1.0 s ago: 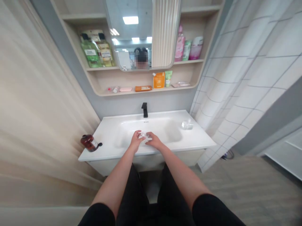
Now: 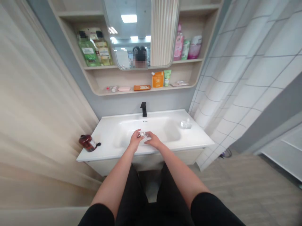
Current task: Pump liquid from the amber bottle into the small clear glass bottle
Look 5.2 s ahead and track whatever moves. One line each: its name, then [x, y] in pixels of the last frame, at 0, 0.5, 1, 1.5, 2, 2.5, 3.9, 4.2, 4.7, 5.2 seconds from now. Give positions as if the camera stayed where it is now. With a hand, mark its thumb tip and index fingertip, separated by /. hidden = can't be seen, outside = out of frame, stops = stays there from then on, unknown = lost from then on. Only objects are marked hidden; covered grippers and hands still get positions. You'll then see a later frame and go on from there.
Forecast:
amber bottle with white label: [87, 143] [87, 143] [87, 143] [87, 143] [87, 143] [87, 143] [97, 130] [128, 131] [136, 133] [137, 134]
white pump top with tube: [142, 133] [140, 134] [137, 132] [113, 135] hidden hidden hidden [106, 134] stops
left hand: [145, 136]/[141, 130] [142, 134]/[141, 131] [139, 134]/[137, 131] [116, 134]/[114, 134] [109, 131]/[107, 131] [109, 133]/[106, 133] [104, 130]/[93, 126] [133, 134]/[127, 126] [138, 137]/[136, 128] [137, 137]/[137, 129]

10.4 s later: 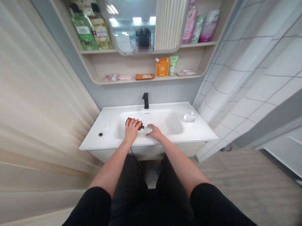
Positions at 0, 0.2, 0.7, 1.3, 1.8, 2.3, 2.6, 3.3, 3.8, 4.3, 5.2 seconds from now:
amber bottle with white label: [134, 123] [135, 123] [135, 123] [135, 122] [136, 122] [137, 120] [138, 118] [140, 116] [141, 114] [142, 113] [131, 120]
left hand: [136, 128]/[142, 122] [137, 128]/[142, 122] [136, 128]/[142, 122] [136, 128]/[142, 121] [137, 128]/[143, 121] [138, 126]/[144, 121] [138, 125]/[145, 119] [140, 123]/[147, 118] [143, 122]/[149, 119] [144, 121]/[150, 119] [132, 124]/[128, 116]

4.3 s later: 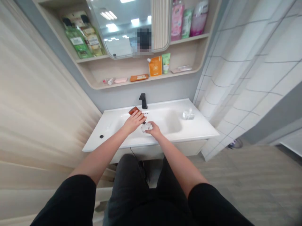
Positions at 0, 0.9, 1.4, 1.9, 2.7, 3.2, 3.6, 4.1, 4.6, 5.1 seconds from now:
amber bottle with white label: [136, 114] [126, 121] [87, 133] stops
white pump top with tube: [109, 127] hidden hidden [99, 131] [130, 121] [142, 123] [144, 124] [146, 126] stops
left hand: [140, 122]/[146, 119] [130, 125]/[125, 117] [93, 133]/[83, 132] [102, 131]/[98, 127] [131, 121]/[132, 119] [141, 123]/[143, 122] [144, 127]/[147, 122] stops

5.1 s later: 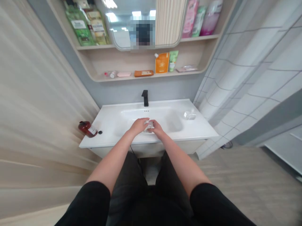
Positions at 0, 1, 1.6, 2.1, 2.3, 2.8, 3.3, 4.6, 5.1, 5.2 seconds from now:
small clear glass bottle: [149, 126] [148, 127] [147, 128] [148, 127] [155, 124] [197, 122] [194, 121] stops
white pump top with tube: [148, 122] [147, 122] [145, 124] [146, 124] [153, 121] [198, 118] [195, 116] stops
small black bottle cap: [100, 132] [100, 132] [100, 132] [100, 132] [100, 132] [100, 132] [100, 132] [75, 120] [79, 124] [81, 124]
left hand: [146, 124]/[150, 119] [147, 124]/[150, 120] [148, 125]/[147, 120] [137, 132]/[136, 130] [137, 132]/[137, 132] [136, 132]/[136, 132] [125, 129]/[128, 126] [77, 121]/[74, 120] [85, 123]/[81, 122] [89, 125]/[80, 121]
right hand: [148, 129]/[149, 123] [148, 129]/[149, 123] [147, 131]/[148, 123] [146, 130]/[149, 123] [153, 127]/[158, 121] [192, 122]/[203, 121] [190, 121]/[203, 119] [161, 128]/[161, 125] stops

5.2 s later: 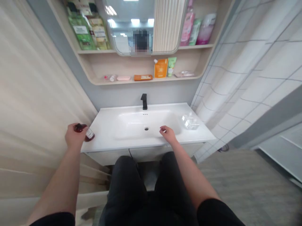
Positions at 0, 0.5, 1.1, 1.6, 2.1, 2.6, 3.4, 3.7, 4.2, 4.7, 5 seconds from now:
amber bottle with white label: [86, 132] [133, 138] [150, 147] [148, 147] [150, 147] [152, 149] [206, 129] [203, 128] [204, 128] [203, 128] [196, 132]
small black bottle cap: [78, 127] [126, 130] [143, 144] [141, 145] [142, 144] [144, 145] [211, 123] [208, 121] [209, 122] [208, 121] [201, 125]
left hand: [87, 128]/[78, 125] [132, 136]/[125, 128] [145, 140]/[142, 142] [143, 139]/[141, 144] [142, 147]/[145, 138] [146, 144]/[145, 145] [123, 134]/[121, 134] stops
right hand: [161, 131]/[160, 129] [141, 150]/[144, 131] [152, 154]/[149, 137] [152, 154]/[147, 138] [153, 154]/[149, 138] [151, 159]/[149, 139] [200, 129]/[212, 125] [203, 128]/[215, 126] [179, 138]/[179, 135] [199, 127]/[214, 123] [190, 133]/[199, 129]

